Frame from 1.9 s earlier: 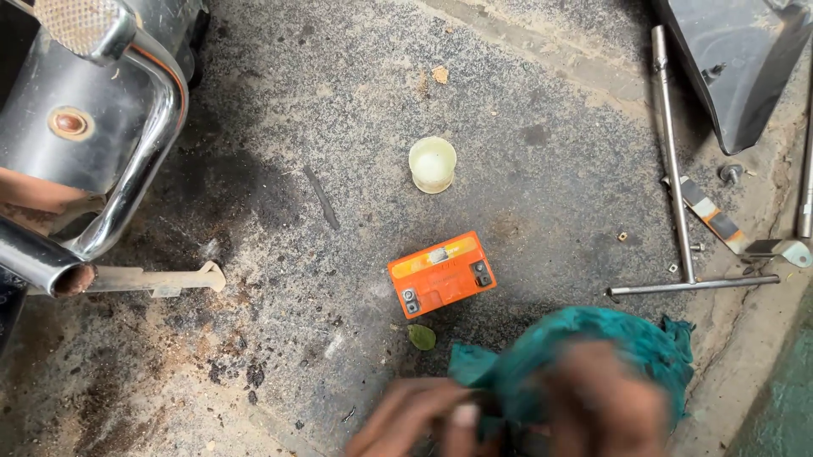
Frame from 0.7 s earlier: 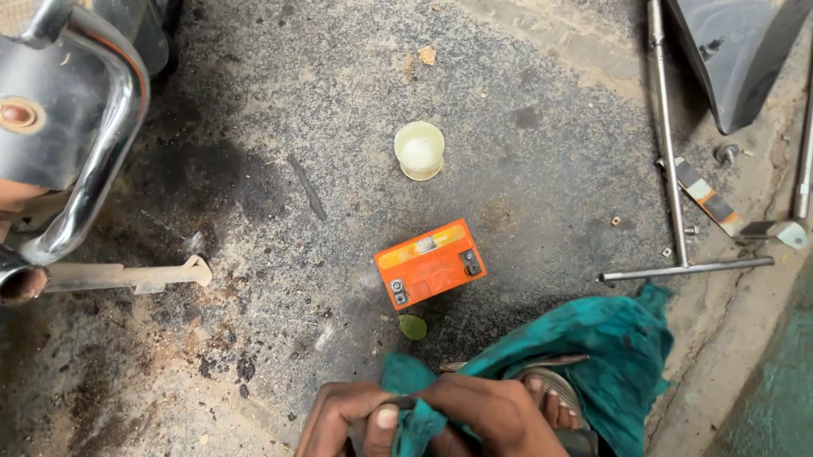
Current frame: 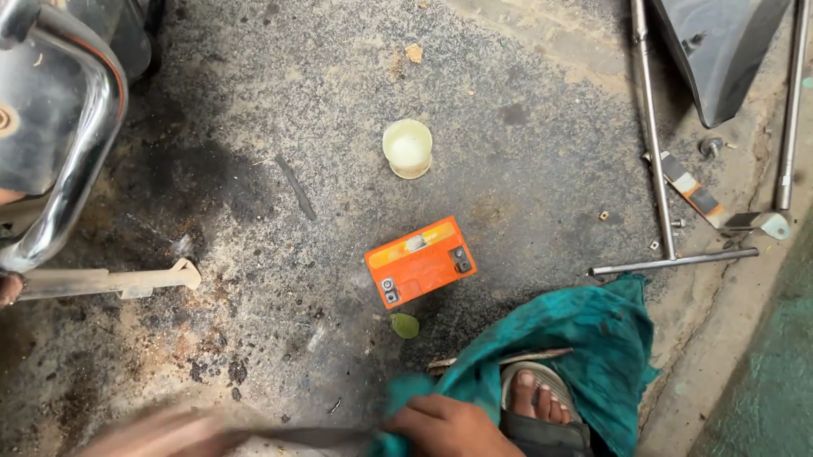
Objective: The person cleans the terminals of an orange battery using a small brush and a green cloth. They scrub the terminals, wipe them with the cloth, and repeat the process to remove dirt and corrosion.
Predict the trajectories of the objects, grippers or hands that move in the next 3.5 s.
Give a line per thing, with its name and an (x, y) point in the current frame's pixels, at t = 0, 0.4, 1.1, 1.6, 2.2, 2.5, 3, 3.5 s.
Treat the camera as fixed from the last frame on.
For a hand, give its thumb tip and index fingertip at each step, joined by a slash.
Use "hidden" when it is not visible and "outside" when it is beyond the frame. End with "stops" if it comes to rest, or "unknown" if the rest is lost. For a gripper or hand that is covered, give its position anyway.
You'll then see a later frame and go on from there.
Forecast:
green cloth: (559, 343) (533, 322) (613, 298) (540, 314) (596, 302) (570, 296) (633, 255) (568, 260)
flat metal saw blade: (311, 438) (293, 347) (342, 336) (400, 333) (538, 364) (546, 359) (553, 332) (520, 317)
left hand: (244, 409)/(243, 394) (187, 361)/(199, 367) (248, 347)/(257, 349) (297, 359)/(311, 358) (476, 400)/(456, 414) (511, 410)/(482, 427) (479, 393)/(462, 413) (458, 381)/(443, 399)
right hand: (417, 441)/(394, 427) (483, 321)/(467, 313) (617, 266)/(579, 243) (558, 322)/(518, 302) (615, 312)/(633, 288) (608, 277)/(587, 273) (667, 237)/(656, 216) (591, 264)/(569, 232)

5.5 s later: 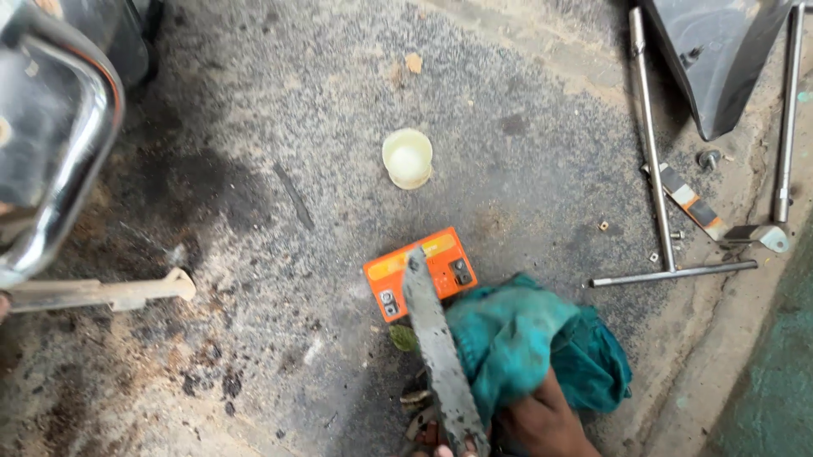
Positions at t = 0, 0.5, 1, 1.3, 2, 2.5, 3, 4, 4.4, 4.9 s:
green cloth: (527, 340) (518, 361) (536, 359) (552, 340) (570, 320) (522, 330) (522, 331) (520, 348) (531, 314) (504, 376)
flat metal saw blade: hidden (474, 356) (487, 349) (502, 384) (501, 377) (442, 395) (408, 367) (468, 350) (405, 344) (389, 398)
right hand: (506, 369)/(510, 334) (487, 408)/(500, 340) outside/(476, 427) (544, 366)/(546, 329) (629, 296)/(576, 282) (531, 327)/(516, 319) (511, 325)/(504, 310) (450, 379)/(453, 359) (531, 372)/(530, 334) outside

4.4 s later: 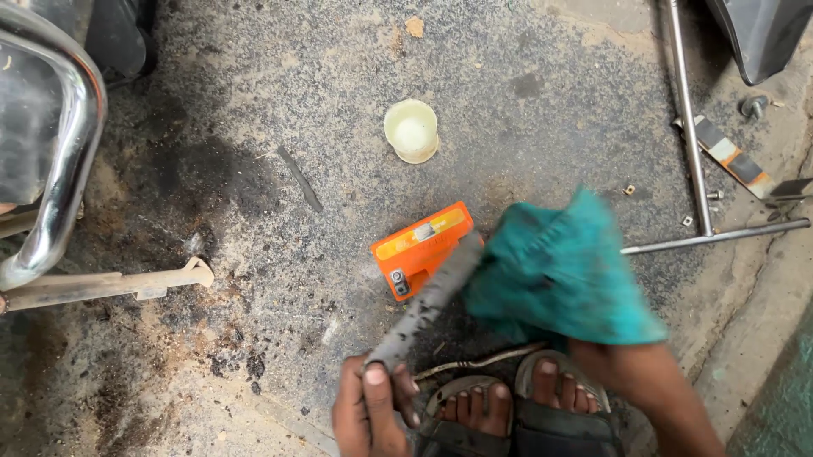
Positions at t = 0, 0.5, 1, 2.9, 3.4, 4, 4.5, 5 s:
green cloth: (561, 273) (532, 337) (475, 339) (543, 393) (677, 300) (709, 281) stops
flat metal saw blade: (426, 305) (412, 357) (397, 412) hidden hidden (528, 239) (497, 282) (506, 301)
left hand: (371, 364)/(399, 368) (440, 384)/(427, 384) (387, 421)/(386, 413) unknown
right hand: (562, 333)/(561, 294) (499, 454)/(499, 437) (445, 414)/(451, 366) (485, 305)/(508, 295) (799, 301)/outside (570, 283)/(572, 259) (513, 306)/(528, 301) (496, 303)/(511, 302)

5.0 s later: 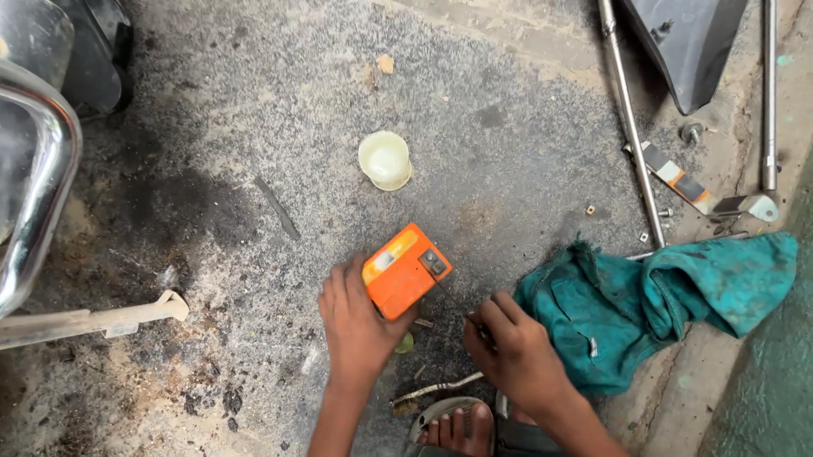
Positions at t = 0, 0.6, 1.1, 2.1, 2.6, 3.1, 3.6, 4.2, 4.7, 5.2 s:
flat metal saw blade: (478, 325) hidden hidden hidden hidden (482, 309) (482, 309) (486, 304) (454, 316) (473, 298)
left hand: (413, 306)/(360, 256) (413, 301)/(365, 251) (412, 302)/(361, 252) (410, 300)/(358, 252) (407, 300)/(356, 252) (390, 316)/(368, 250) stops
right hand: (468, 327)/(482, 326) (464, 329)/(471, 322) (461, 328)/(462, 307) (471, 347)/(467, 318) (473, 349)/(467, 309) (510, 318)/(515, 319) (502, 316)/(522, 335) (504, 313)/(508, 334) (478, 326)/(483, 320) (491, 309)/(488, 290)

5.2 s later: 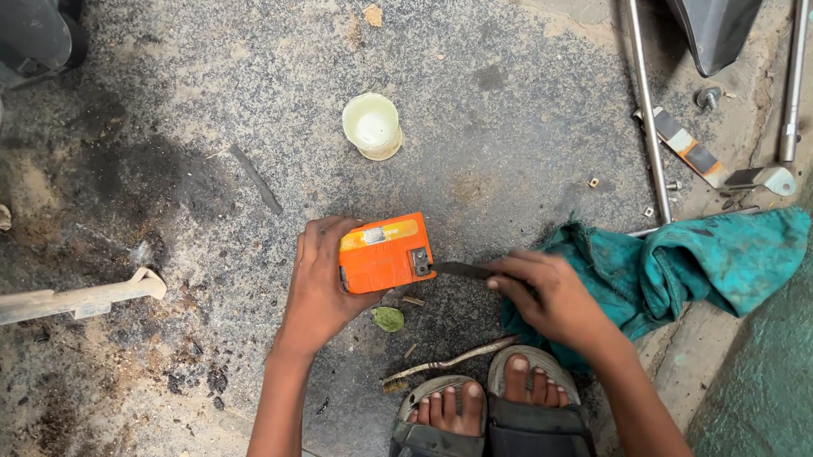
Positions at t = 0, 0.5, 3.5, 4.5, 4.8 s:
orange battery: (384, 253) (386, 252) (370, 288) (355, 257) (357, 251)
flat metal saw blade: (473, 272) (486, 264) (533, 250) stops
dirty toothbrush: (448, 363) (448, 363) (507, 306) (440, 305) (449, 315)
left hand: (382, 290)/(358, 220) (382, 289)/(359, 222) (440, 347)/(387, 218) (366, 297)/(334, 247) (367, 284)/(323, 238)
right hand: (492, 284)/(489, 264) (512, 279)/(501, 294) (498, 328)/(504, 311) (441, 326)/(459, 305) (456, 323)/(476, 314)

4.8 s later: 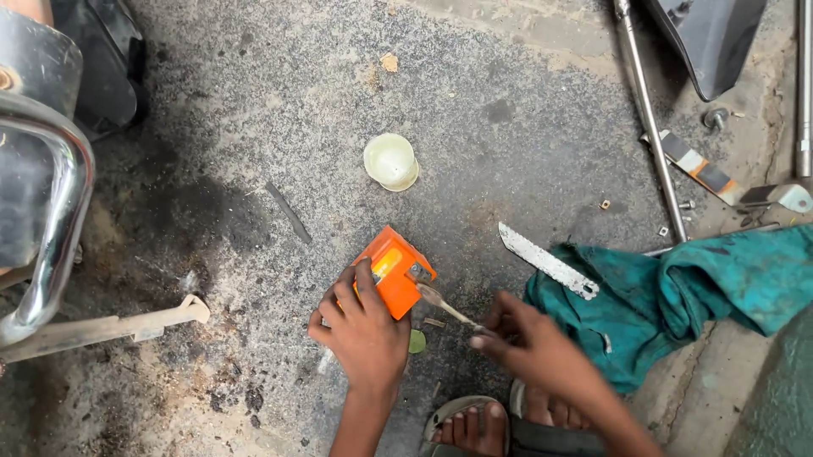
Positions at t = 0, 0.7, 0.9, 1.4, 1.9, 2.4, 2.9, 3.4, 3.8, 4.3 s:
dirty toothbrush: (466, 320) (503, 285) (477, 299) (464, 301) (452, 301) (437, 313) (428, 320) (431, 317) (438, 317) (488, 219)
left hand: (398, 302)/(360, 259) (405, 295)/(343, 253) (394, 309)/(359, 245) (389, 313)/(360, 243) (388, 313)/(359, 244) (383, 316)/(361, 247) stops
right hand: (480, 339)/(499, 331) (517, 311)/(521, 310) (495, 320)/(485, 315) (483, 321)/(471, 315) (467, 339)/(459, 315) (446, 356)/(445, 328) (436, 364)/(438, 347) (436, 349)/(445, 372) (444, 345)/(438, 341) (513, 231)/(483, 254)

